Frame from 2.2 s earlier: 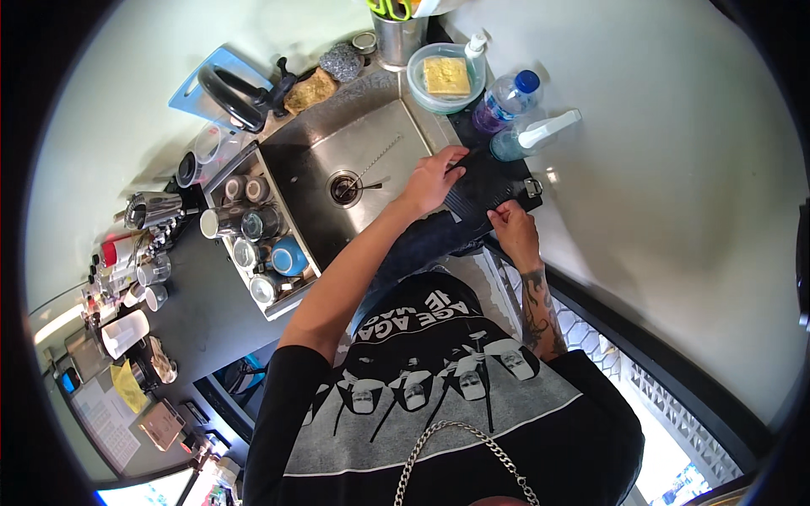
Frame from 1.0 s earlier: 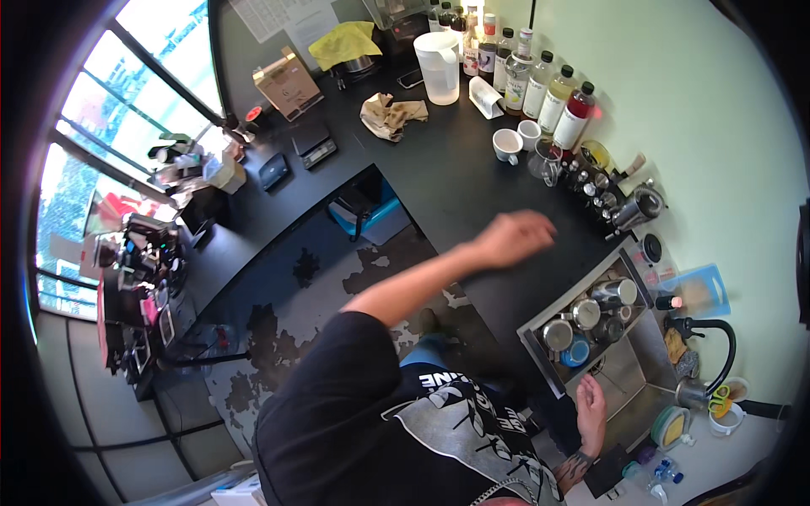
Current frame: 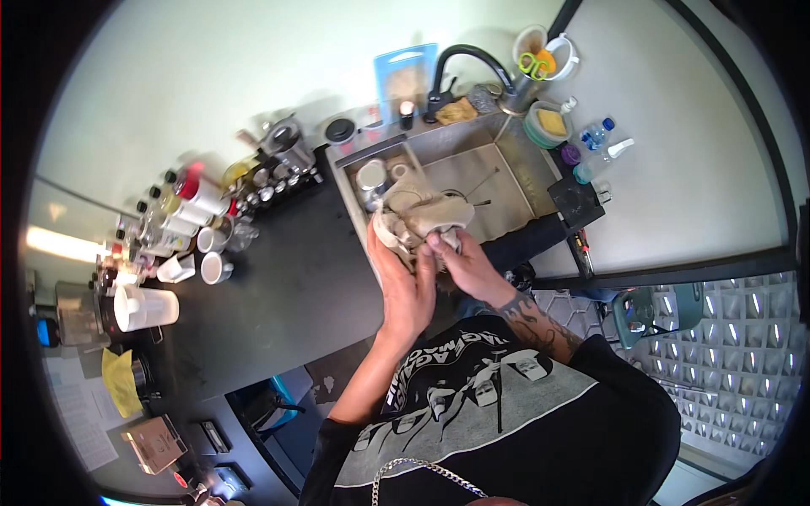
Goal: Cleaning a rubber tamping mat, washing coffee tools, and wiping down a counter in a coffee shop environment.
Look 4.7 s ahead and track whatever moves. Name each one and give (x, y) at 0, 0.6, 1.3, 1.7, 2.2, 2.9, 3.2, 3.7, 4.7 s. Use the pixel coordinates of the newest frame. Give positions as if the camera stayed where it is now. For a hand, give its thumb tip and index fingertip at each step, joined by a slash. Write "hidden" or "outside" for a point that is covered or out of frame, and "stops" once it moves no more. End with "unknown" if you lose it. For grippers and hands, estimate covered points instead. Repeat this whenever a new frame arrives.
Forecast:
beige cloth: (418, 220) (490, 147) (483, 177) (479, 191) (482, 158) (522, 183) (522, 225) (444, 456) (436, 457)
left hand: (422, 245)/(382, 217) (472, 168)/(460, 162) (476, 188)/(471, 177) (469, 200)/(461, 197) (493, 175)/(464, 157) (522, 195)/(493, 168) (498, 241)/(441, 226) (405, 458)/(376, 459) (437, 431)/(419, 429)
right hand: (424, 244)/(414, 233) (478, 169)/(479, 153) (484, 197)/(487, 199) (476, 190)/(470, 186) (490, 171)/(472, 144) (521, 163)/(504, 154) (524, 150)/(466, 170) (407, 451)/(372, 432) (452, 372)/(430, 354)

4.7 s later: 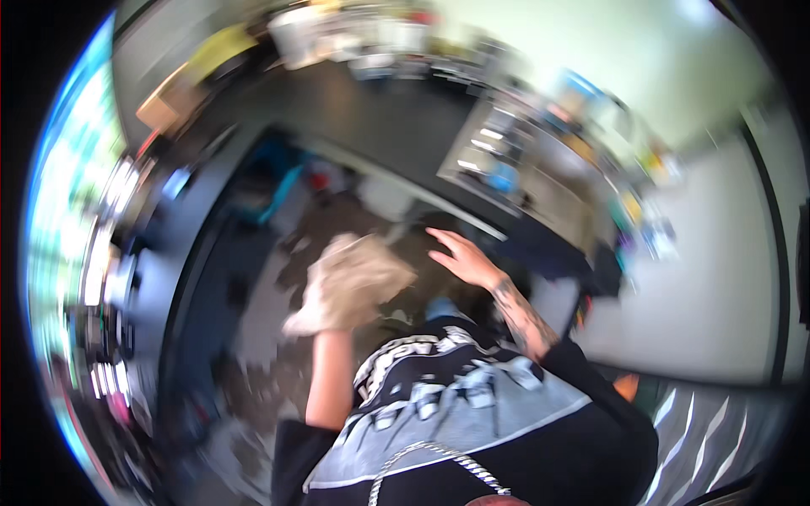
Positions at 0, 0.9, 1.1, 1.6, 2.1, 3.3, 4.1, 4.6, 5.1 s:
beige cloth: (353, 281) (383, 225) (358, 232) (294, 300) (283, 354) (293, 264) (250, 313) (174, 383) (138, 357)
black ribbed rubber mat: hidden (605, 279) (603, 221) (306, 255) (278, 306) hidden hidden hidden (129, 338)
left hand: (373, 276)/(366, 258) (376, 206)/(376, 199) (358, 206)/(357, 193) (292, 258)/(293, 228) (302, 331)/(276, 312) (260, 265)/(262, 228) (234, 294)/(221, 286) (160, 379)/(157, 363) (133, 349)/(128, 358)
right hand: (432, 254)/(432, 231) (607, 255)/(610, 258) (613, 219)/(615, 219) (336, 282)/(322, 268) (323, 263)/(299, 286) (306, 269)/(271, 242) (246, 292)/(218, 294) (181, 365)/(163, 369) (126, 330)/(125, 331)

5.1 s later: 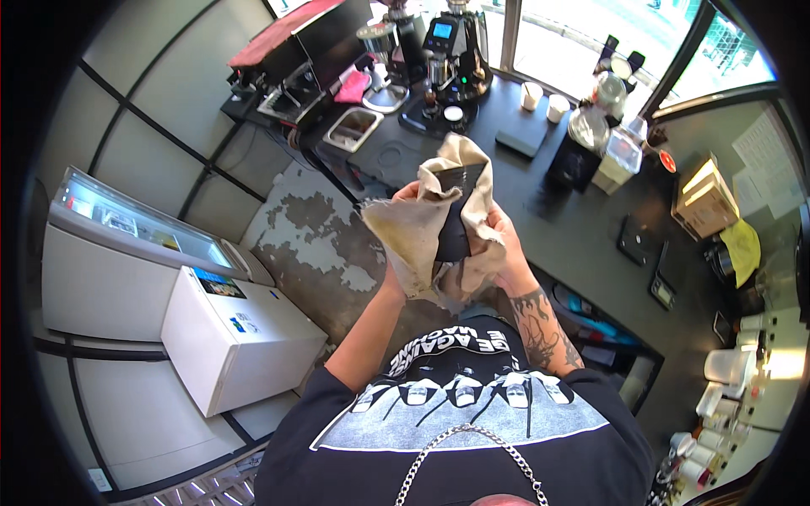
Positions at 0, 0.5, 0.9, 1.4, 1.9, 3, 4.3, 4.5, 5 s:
beige cloth: (430, 228) (455, 176) (428, 147) (423, 169) (372, 155) (420, 182) (376, 162) (371, 160) (365, 167)
black ribbed rubber mat: (456, 209) (475, 142) (415, 129) (449, 128) (434, 137) (429, 146) (408, 141) (394, 146) (397, 130)
left hand: (441, 219)/(424, 196) (478, 128)/(463, 115) (436, 131)/(429, 102) (392, 124)/(435, 133) (367, 122)/(403, 125) (394, 125)/(414, 115) (376, 138)/(409, 128) (376, 142)/(404, 127) (372, 141)/(393, 124)
right hand: (469, 213)/(464, 192) (502, 157)/(497, 137) (432, 159)/(433, 140) (492, 144)/(461, 126) (493, 142)/(461, 122) (439, 168)/(434, 154) (382, 155)/(412, 124) (369, 165)/(377, 129) (370, 126)/(372, 108)

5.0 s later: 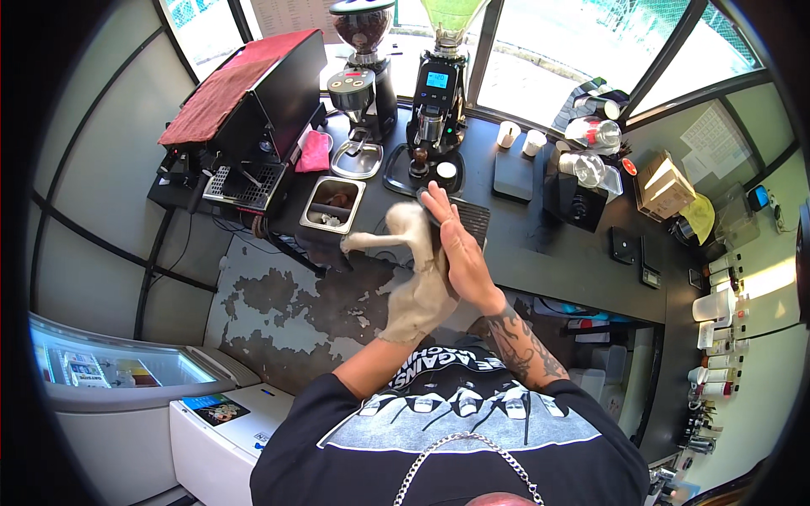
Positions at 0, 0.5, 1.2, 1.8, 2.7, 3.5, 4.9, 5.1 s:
beige cloth: (415, 268) (410, 265) (400, 250) (410, 255) (391, 234) (424, 254) (415, 243) (425, 250)
black ribbed rubber mat: (457, 224) (455, 219) (438, 228) (437, 225) (474, 220) (462, 207) (469, 248) (484, 249)
left hand: (422, 238)/(428, 209) (448, 225)/(442, 191) (404, 233)/(416, 206) (412, 223)/(423, 218) (404, 189)/(427, 177) (432, 216)/(434, 192) (426, 259)/(443, 239) (453, 263)/(451, 230)
right hand: (446, 231)/(423, 200) (499, 182)/(489, 164) (417, 257)/(420, 216) (436, 226)/(415, 203) (516, 205)/(476, 182) (452, 215)/(450, 191) (470, 209)/(450, 220) (467, 224)/(461, 235)

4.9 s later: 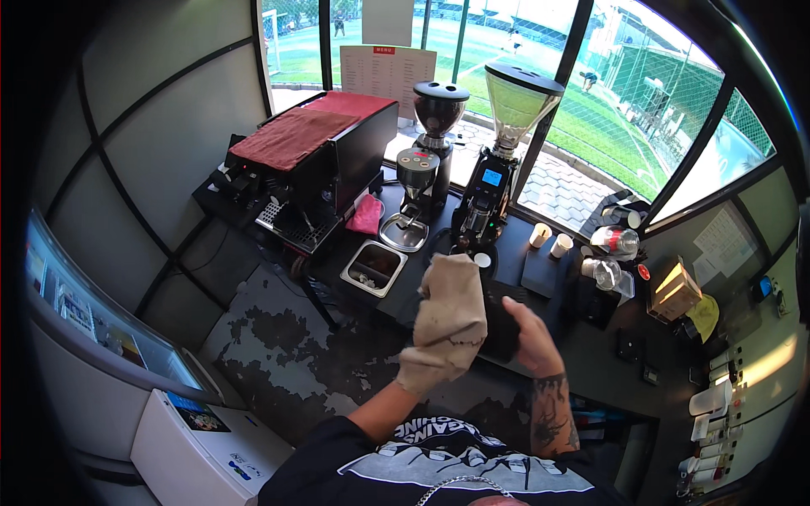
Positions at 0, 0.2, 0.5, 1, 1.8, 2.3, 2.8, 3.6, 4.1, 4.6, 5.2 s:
beige cloth: (448, 319) (457, 326) (451, 344) (443, 326) (444, 349) (440, 337) (448, 338) (448, 334) (454, 335) (470, 342) (478, 351)
black ribbed rubber mat: (499, 329) (512, 332) (520, 339) (532, 279) (470, 295) (469, 298) (485, 295) (489, 304) (493, 316) (517, 307) (532, 327)
left hand: (454, 334)/(474, 320) (480, 342)/(483, 313) (478, 362)/(494, 332) (453, 318)/(455, 292) (455, 310)/(455, 286) (460, 299)/(457, 276) (469, 305)/(468, 282) (462, 307)/(471, 281) (486, 336)/(488, 297) (484, 355)/(500, 340) (503, 369)/(509, 339)
right hand: (506, 296)/(486, 303) (502, 309)/(493, 317) (518, 321)/(517, 322) (522, 294)/(520, 278) (471, 314)/(469, 278) (476, 308)/(465, 283) (486, 304)/(480, 278) (480, 316)/(479, 287) (487, 326)/(475, 297) (526, 317)/(488, 310) (533, 327)/(512, 300)

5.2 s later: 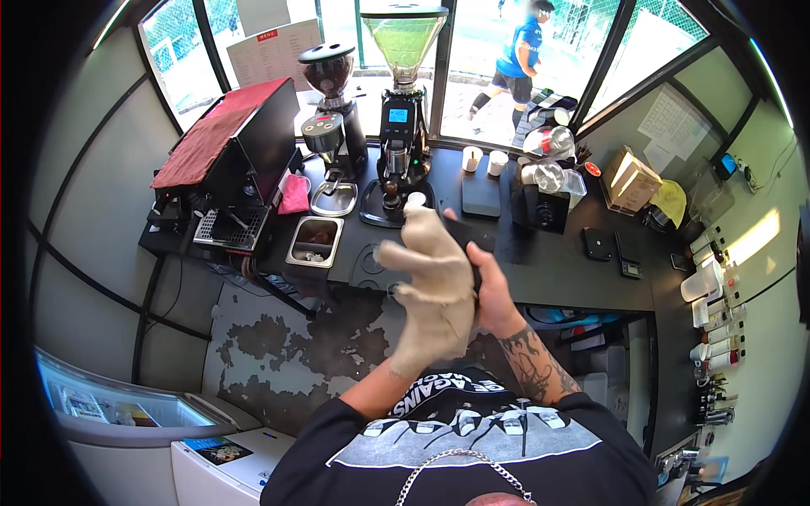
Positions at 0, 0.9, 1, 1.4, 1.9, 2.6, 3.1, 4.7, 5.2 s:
beige cloth: (430, 288) (423, 279) (415, 279) (421, 305) (443, 307) (575, 285) (614, 276) (617, 266) (602, 297)
black ribbed rubber mat: (470, 247) (479, 248) (486, 244) (449, 278) (487, 259) (637, 265) (621, 247) (639, 246) (639, 246)
left hand: (462, 300)/(458, 267) (445, 261)/(451, 243) (433, 250)/(447, 240) (412, 271)/(432, 255) (465, 275)/(465, 260) (598, 296)/(590, 282) (624, 283)/(623, 271) (631, 277)/(629, 256) (608, 308)/(604, 288)
right hand: (468, 247)/(441, 226) (512, 224)/(472, 210) (521, 224)/(482, 215) (442, 280)/(461, 240) (462, 291)/(466, 262) (636, 262)/(635, 258) (625, 245)/(627, 244) (620, 254)/(618, 252) (636, 310)/(610, 322)

